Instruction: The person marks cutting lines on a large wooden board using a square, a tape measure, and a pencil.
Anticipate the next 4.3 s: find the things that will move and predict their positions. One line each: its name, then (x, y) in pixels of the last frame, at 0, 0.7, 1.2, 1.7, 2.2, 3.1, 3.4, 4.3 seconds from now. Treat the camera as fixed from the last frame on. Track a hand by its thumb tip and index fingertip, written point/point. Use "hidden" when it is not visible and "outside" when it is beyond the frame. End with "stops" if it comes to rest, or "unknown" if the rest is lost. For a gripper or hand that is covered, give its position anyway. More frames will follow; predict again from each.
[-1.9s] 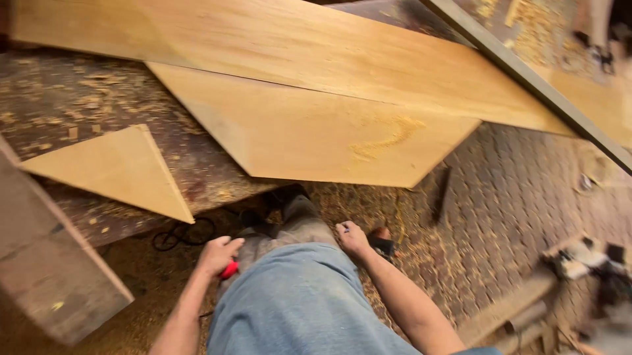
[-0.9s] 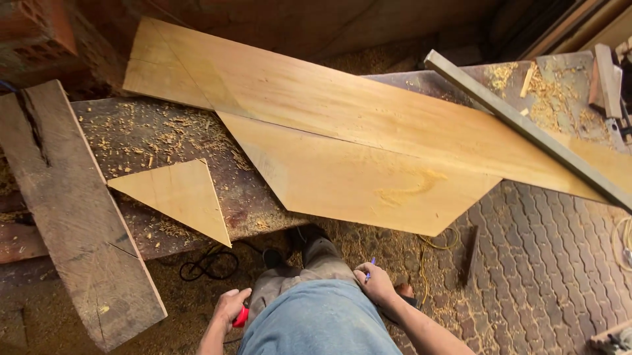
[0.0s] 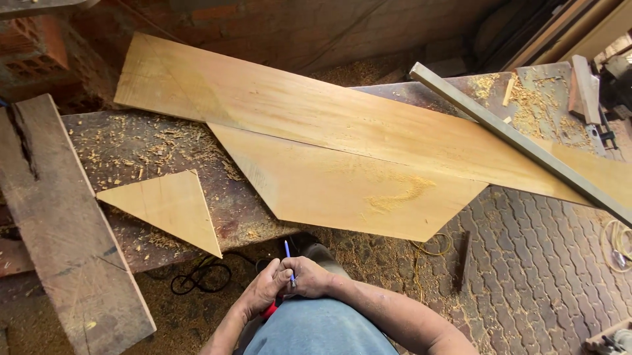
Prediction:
red tape measure: (269, 310) (256, 303) (253, 262) (273, 230) (256, 232) (272, 220) (289, 222) (331, 246)
blue pencil: (289, 262) (384, 185) (376, 133) (350, 109) (342, 106) (343, 150) (375, 218) (395, 161)
left hand: (289, 272)/(287, 276) (275, 278)/(265, 295) (259, 233)/(255, 250) (275, 205)/(276, 219) (261, 206)/(260, 222) (276, 197)/(277, 211) (290, 194)/(294, 207) (327, 217)/(333, 229)
right hand: (278, 290)/(281, 281) (368, 189)/(369, 184) (356, 138)/(364, 130) (332, 127)/(336, 109) (325, 124)/(329, 108) (333, 167)/(336, 154) (352, 233)/(356, 220) (380, 174)/(383, 161)

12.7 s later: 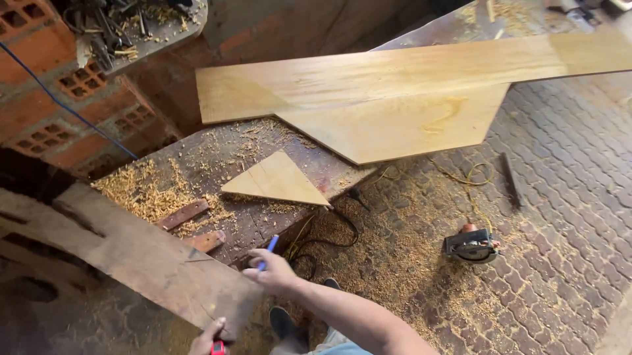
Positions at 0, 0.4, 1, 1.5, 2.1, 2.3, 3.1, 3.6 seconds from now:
red tape measure: (218, 348) (266, 334) (339, 293) (391, 264) (430, 185) (435, 180) (446, 171) (451, 168)
dark weathered plank with a split end: (143, 258) (178, 266) stops
left hand: (222, 317)/(228, 332) (253, 304)/(264, 324) (342, 299)/(341, 307) (395, 240)/(392, 252) (422, 161)/(424, 171) (423, 156)/(421, 161) (429, 154)/(429, 161) (433, 149)/(432, 158)
right hand: (249, 279)/(251, 255) (417, 327)/(428, 330) (483, 346)/(480, 346) (475, 289)/(473, 293) (516, 185)/(516, 192) (516, 146)/(509, 151) (502, 87)/(492, 95) (484, 84)/(476, 95)

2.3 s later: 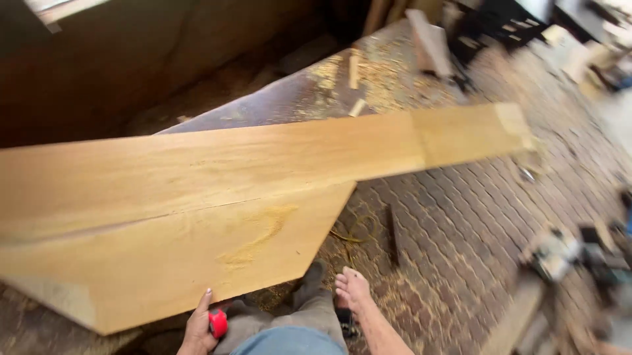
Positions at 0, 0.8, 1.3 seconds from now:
red tape measure: (218, 323) (226, 319) (241, 310)
right hand: (347, 272)/(345, 273) (350, 197)/(345, 200) (341, 184)/(336, 191)

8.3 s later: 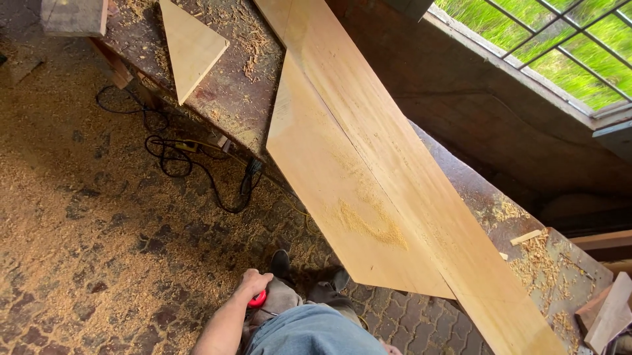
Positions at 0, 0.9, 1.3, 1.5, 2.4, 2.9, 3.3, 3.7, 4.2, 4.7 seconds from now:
red tape measure: (258, 298) (245, 291) (254, 291) (255, 294) (252, 292) (243, 287) (232, 303) (239, 298) (246, 298) (258, 311)
blue pencil: hidden hidden hidden hidden hidden hidden (371, 325) (375, 329) (391, 320) (406, 266)
left hand: (272, 275)/(259, 275) (261, 269)/(249, 270) (271, 267)/(259, 271) (270, 270)/(260, 277) (269, 269)/(255, 270) (263, 263)/(246, 260) (252, 278)/(239, 286) (257, 272)/(246, 277) (262, 275)/(250, 279) (271, 284)/(255, 285)
right hand: (384, 339)/(380, 349) (367, 331)/(365, 338) (375, 328)/(373, 334) (384, 314)/(382, 319) (377, 330)/(375, 335) (361, 327)/(359, 333) (363, 315)/(360, 319) (363, 318)/(360, 322) (373, 317)/(376, 315) (383, 276)/(391, 264)

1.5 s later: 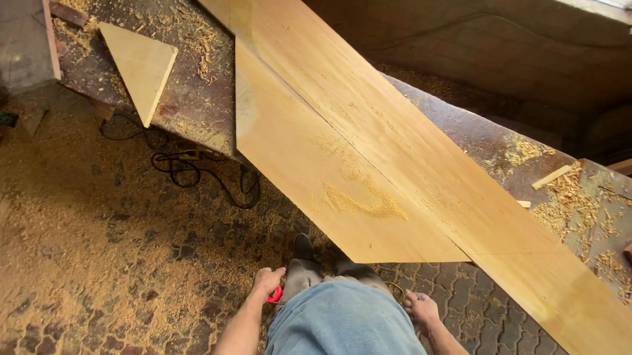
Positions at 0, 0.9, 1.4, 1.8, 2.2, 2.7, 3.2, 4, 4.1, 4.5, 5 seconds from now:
red tape measure: (275, 294) (271, 293) (262, 289) (255, 305) (260, 300) (268, 298) (281, 309) (250, 304) (236, 295) (204, 279) (208, 262)
blue pencil: hidden hidden hidden (392, 305) (398, 308) (410, 298) (414, 243) (402, 237) (389, 234) (321, 205) (300, 212)
left hand: (284, 268)/(277, 277) (283, 268)/(272, 271) (276, 264)/(261, 263) (269, 279)/(259, 288) (271, 273)/(264, 279) (278, 274)/(269, 280) (288, 281)/(275, 285) (258, 273)/(242, 275) (245, 269)/(236, 273) (214, 253)/(203, 255) (218, 236)/(207, 239)
right hand: (407, 291)/(406, 296) (401, 308)/(400, 313) (385, 307)/(384, 313) (383, 296)/(381, 301) (384, 299)/(383, 303) (390, 298)/(394, 295) (392, 257)/(398, 243) (376, 249)/(387, 231) (364, 245)/(375, 226) (297, 221)/(307, 202) (289, 213)/(292, 209)

